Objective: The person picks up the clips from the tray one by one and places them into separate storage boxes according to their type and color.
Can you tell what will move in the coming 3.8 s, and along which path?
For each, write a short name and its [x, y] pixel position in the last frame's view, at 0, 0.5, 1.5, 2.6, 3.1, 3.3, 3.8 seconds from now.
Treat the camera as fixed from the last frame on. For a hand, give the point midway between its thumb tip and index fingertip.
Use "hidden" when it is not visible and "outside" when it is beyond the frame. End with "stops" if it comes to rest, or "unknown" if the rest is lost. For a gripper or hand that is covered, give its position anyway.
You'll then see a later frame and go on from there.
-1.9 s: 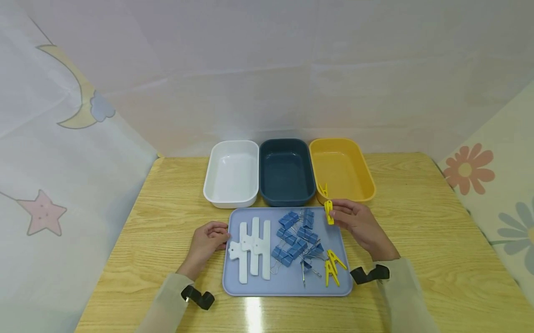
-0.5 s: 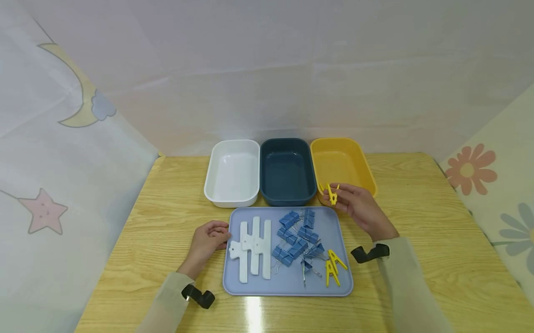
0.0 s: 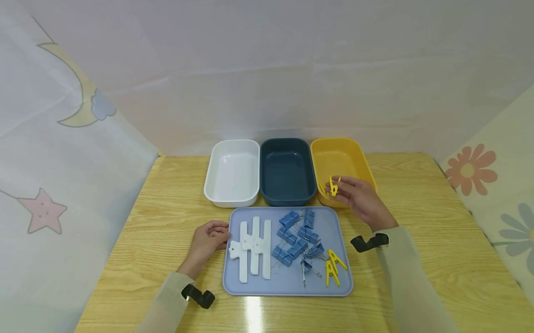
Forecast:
yellow clothespin: [334, 187] [334, 182] [329, 176] [325, 173] [324, 176] [323, 176] hidden
right hand: [341, 182] [344, 175] [339, 170] [336, 167] [333, 170] [332, 171] unknown

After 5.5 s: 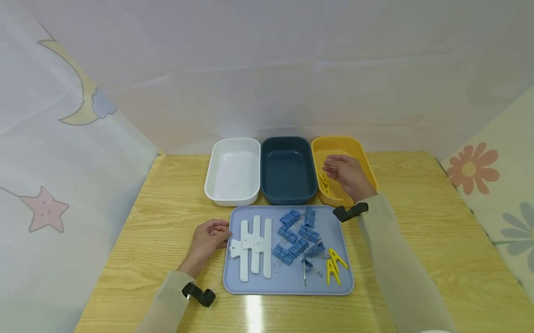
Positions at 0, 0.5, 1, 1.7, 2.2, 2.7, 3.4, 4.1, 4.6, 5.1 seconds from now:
right hand: [333, 158] [335, 162] [336, 166] [338, 171] [342, 178] [344, 186] [347, 193] [350, 201] [350, 204] [349, 207]

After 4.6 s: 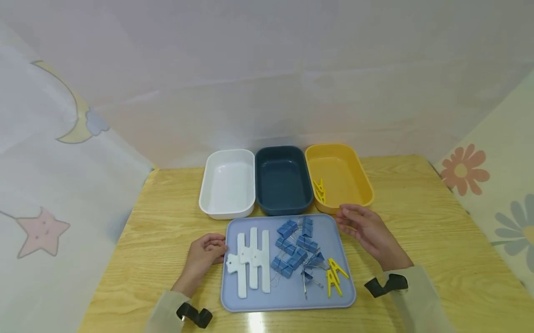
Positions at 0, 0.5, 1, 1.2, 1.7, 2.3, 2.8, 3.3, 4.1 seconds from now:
right hand: [347, 210] [345, 214] [344, 219] [345, 222] [346, 227] [345, 239] [334, 250] [330, 258] [333, 269]

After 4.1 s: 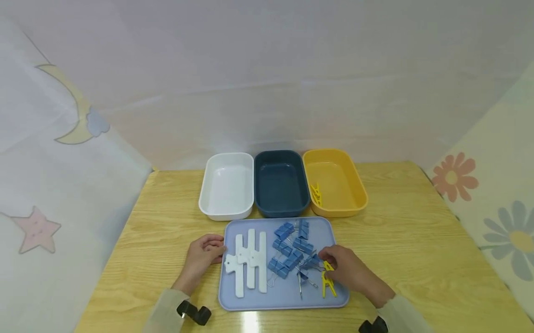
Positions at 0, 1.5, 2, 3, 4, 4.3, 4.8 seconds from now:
yellow clothespin: [328, 266] [329, 263] [328, 262] [339, 256] [347, 215] [346, 208] [344, 203]
right hand: [328, 270] [331, 262] [331, 263] [343, 250] [354, 208] [354, 201] [352, 197]

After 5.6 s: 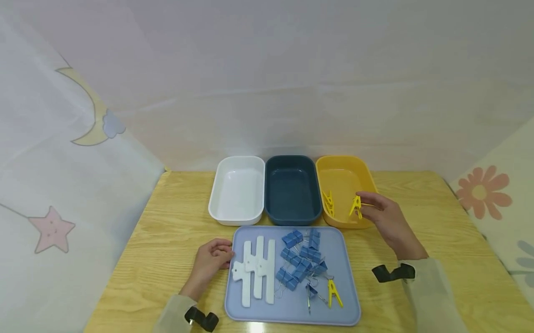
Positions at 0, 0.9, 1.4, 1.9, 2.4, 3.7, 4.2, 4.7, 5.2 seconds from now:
yellow clothespin: [356, 205] [359, 206] [362, 206] [359, 201] [351, 196] [337, 190] [334, 188] [331, 185] [330, 191]
right hand: [364, 200] [367, 200] [371, 201] [368, 195] [362, 190] [347, 182] [345, 183] stops

